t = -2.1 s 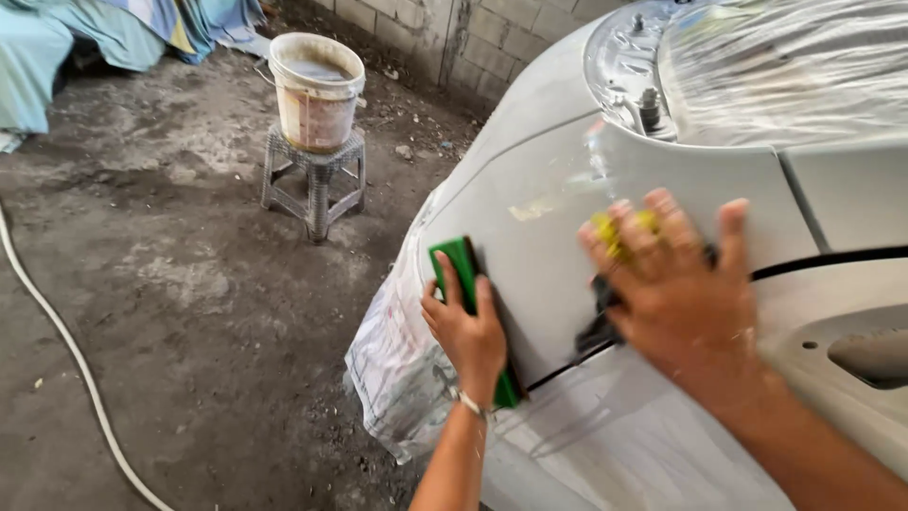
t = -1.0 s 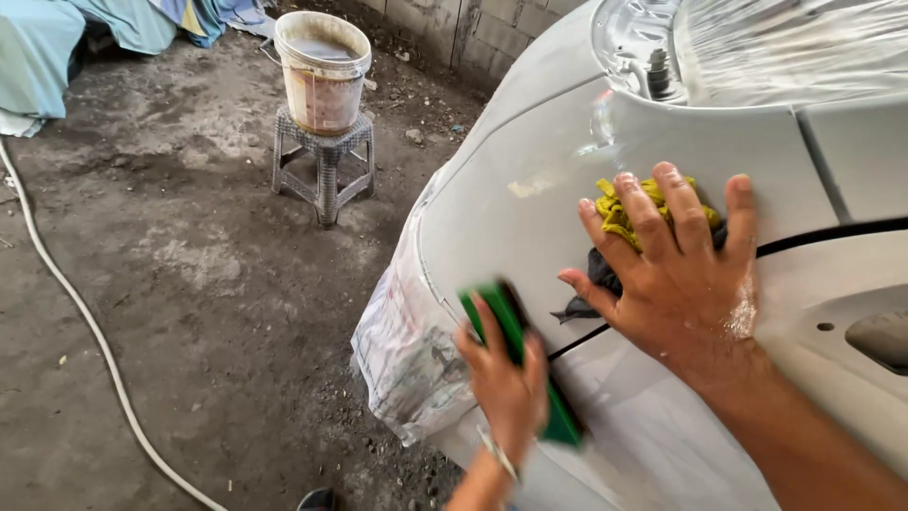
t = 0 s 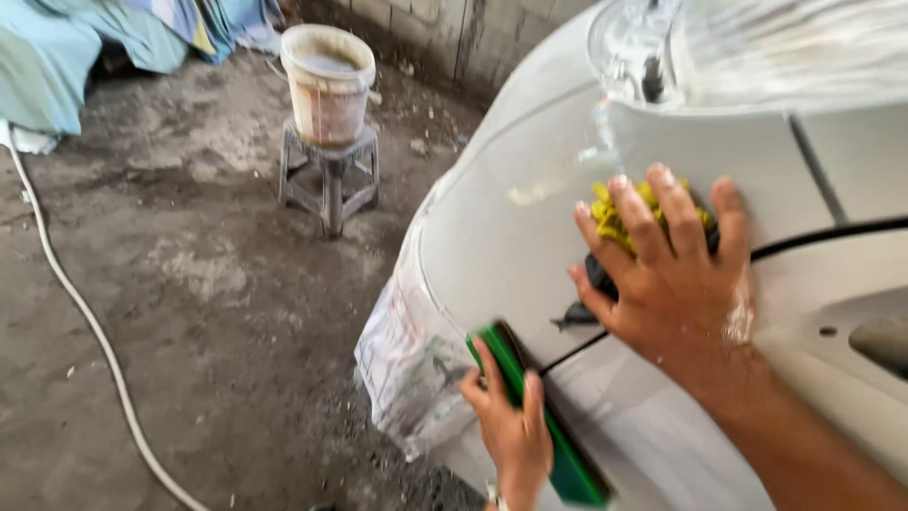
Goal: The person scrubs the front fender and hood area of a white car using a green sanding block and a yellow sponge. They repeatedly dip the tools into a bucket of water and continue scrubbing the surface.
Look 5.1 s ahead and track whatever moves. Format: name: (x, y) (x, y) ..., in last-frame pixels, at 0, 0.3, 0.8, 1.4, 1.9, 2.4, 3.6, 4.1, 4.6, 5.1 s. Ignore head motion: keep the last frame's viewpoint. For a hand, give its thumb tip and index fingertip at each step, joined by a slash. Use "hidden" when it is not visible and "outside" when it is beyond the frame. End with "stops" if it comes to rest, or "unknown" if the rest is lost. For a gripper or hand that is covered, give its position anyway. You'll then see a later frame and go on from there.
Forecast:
green sanding block: (541, 416) (536, 406) (495, 335) (524, 383) (501, 336) (490, 298) (536, 363) (491, 330) (504, 381) (490, 372)
yellow sponge bunched with a dark cloth: (631, 241) (634, 249) (635, 229) (562, 228) (560, 239) (683, 246) (688, 240) (695, 235) (699, 245) (689, 239)
left hand: (524, 366)/(466, 336) (516, 359)/(459, 333) (493, 308)/(438, 285) (527, 349)/(469, 314) (507, 299)/(453, 267) (508, 277)/(462, 242) (564, 357)/(529, 312) (486, 289)/(440, 264) (503, 342)/(453, 310) (482, 323)/(438, 296)
right hand: (577, 269)/(586, 213) (581, 275)/(589, 218) (581, 257)/(590, 201) (538, 260)/(530, 235) (551, 257)/(539, 207) (665, 260)/(655, 217) (652, 250)/(640, 209) (660, 242)/(653, 204) (672, 259)/(665, 219) (658, 253)/(655, 216)

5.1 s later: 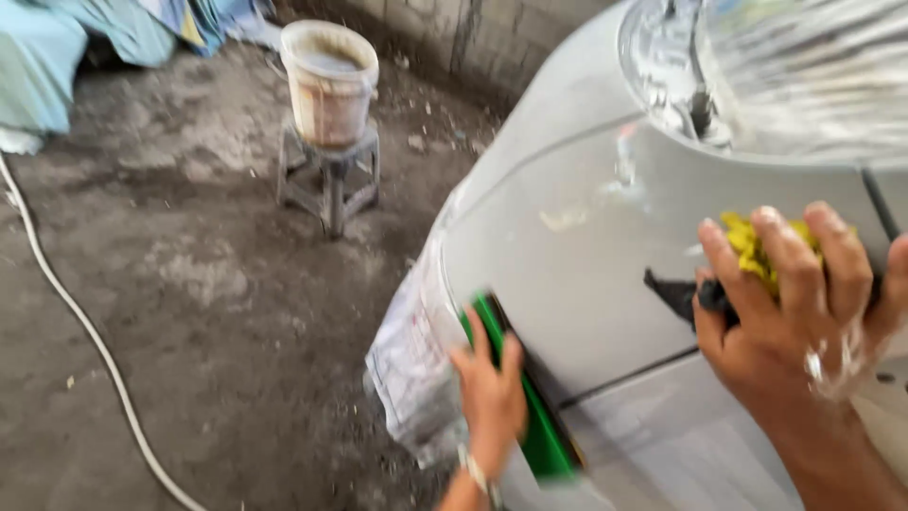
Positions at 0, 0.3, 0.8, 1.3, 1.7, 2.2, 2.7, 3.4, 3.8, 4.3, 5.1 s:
green sanding block: (522, 387) (517, 379) (518, 354) (490, 323) (472, 352) (477, 305) (478, 333) (478, 303) (461, 285) (493, 345) (456, 304)
yellow sponge bunched with a dark cloth: (748, 265) (751, 265) (632, 258) (569, 188) (566, 207) (578, 211) (572, 218) (549, 204) (554, 204) (544, 212) (550, 198)
left hand: (514, 338)/(466, 309) (510, 330)/(465, 299) (517, 309)/(476, 279) (498, 284)/(463, 251) (470, 305)/(440, 276) (478, 265)/(452, 246) (485, 284)/(460, 254) (487, 260)/(463, 232) (473, 260)/(444, 233) (511, 318)/(476, 269) (473, 263)/(451, 228)
right hand: (712, 278)/(711, 241) (713, 279)/(712, 244) (570, 321)/(599, 232) (532, 233)/(542, 223) (552, 239)/(540, 185) (569, 248)/(557, 193) (564, 246)/(556, 189) (537, 234)/(530, 188) (530, 237)/(530, 183) (527, 236)/(522, 183) (535, 225)/(530, 174)

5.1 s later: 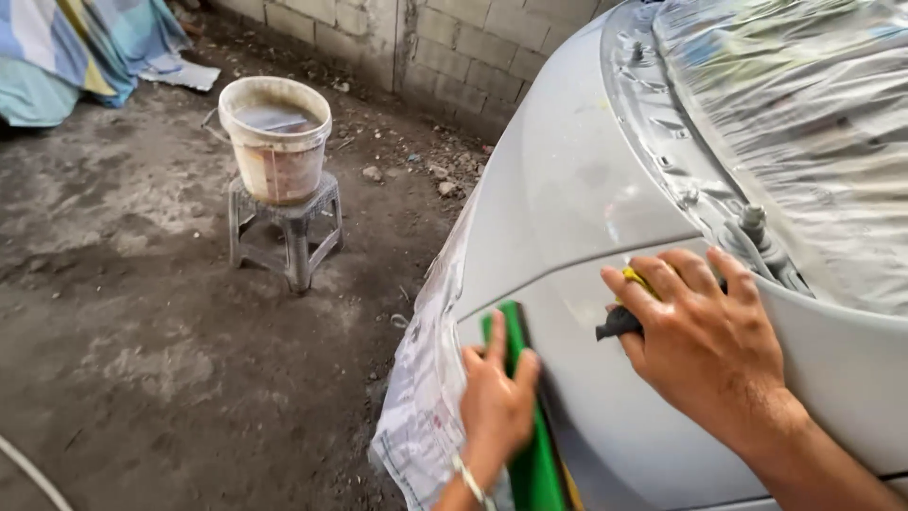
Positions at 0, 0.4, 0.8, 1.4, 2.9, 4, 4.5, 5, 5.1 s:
green sanding block: (529, 409) (541, 399) (498, 394) (501, 401) (489, 395) (505, 390) (522, 445) (521, 398) (528, 422)
yellow sponge bunched with a dark cloth: (641, 298) (627, 297) (625, 302) (627, 303) (633, 309) (637, 305) (614, 320) (668, 287) (665, 296)
left hand: (540, 359)/(498, 312) (550, 361)/(512, 302) (520, 346)/(482, 301) (517, 343)/(475, 304) (499, 350)/(463, 313) (514, 353)/(477, 308) (545, 395)/(510, 330) (545, 370)/(505, 306) (548, 377)/(515, 307)
right hand: (626, 329)/(612, 271) (612, 326)/(603, 268) (606, 322)/(601, 270) (609, 320)/(606, 269) (617, 331)/(611, 279) (617, 328)/(611, 277) (608, 333)/(597, 275) (656, 310)/(651, 253) (653, 309)/(650, 252)

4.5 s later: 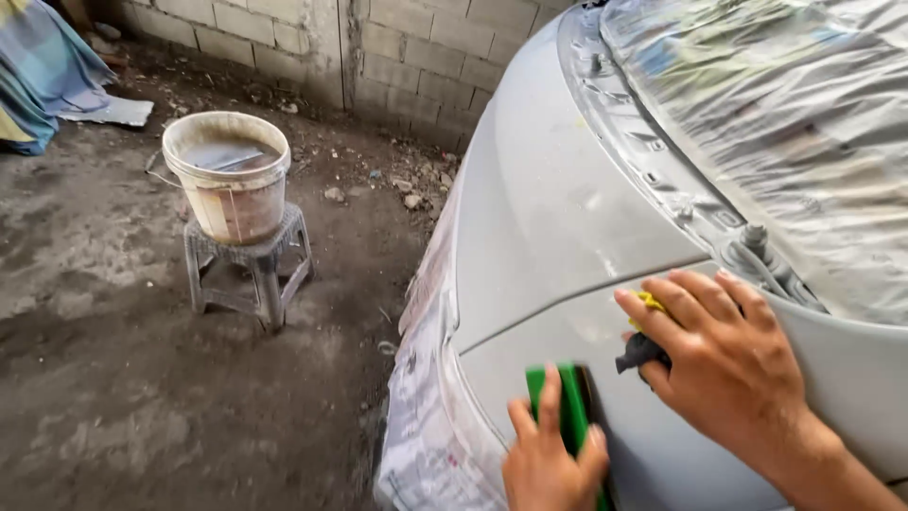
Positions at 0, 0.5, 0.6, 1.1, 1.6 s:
green sanding block: (570, 461) (564, 413) (576, 438) (581, 422) (570, 402)
yellow sponge bunched with a dark cloth: (655, 324) (712, 285) (711, 294) (715, 279) (712, 279)
left hand: (586, 406)/(538, 342) (584, 381)/(531, 318) (589, 388)/(543, 318) (598, 389)/(547, 321) (587, 360)/(538, 296)
right hand: (649, 337)/(631, 278) (701, 310)/(689, 251) (699, 309)/(689, 250) (693, 294)/(690, 245) (685, 292)/(683, 246)

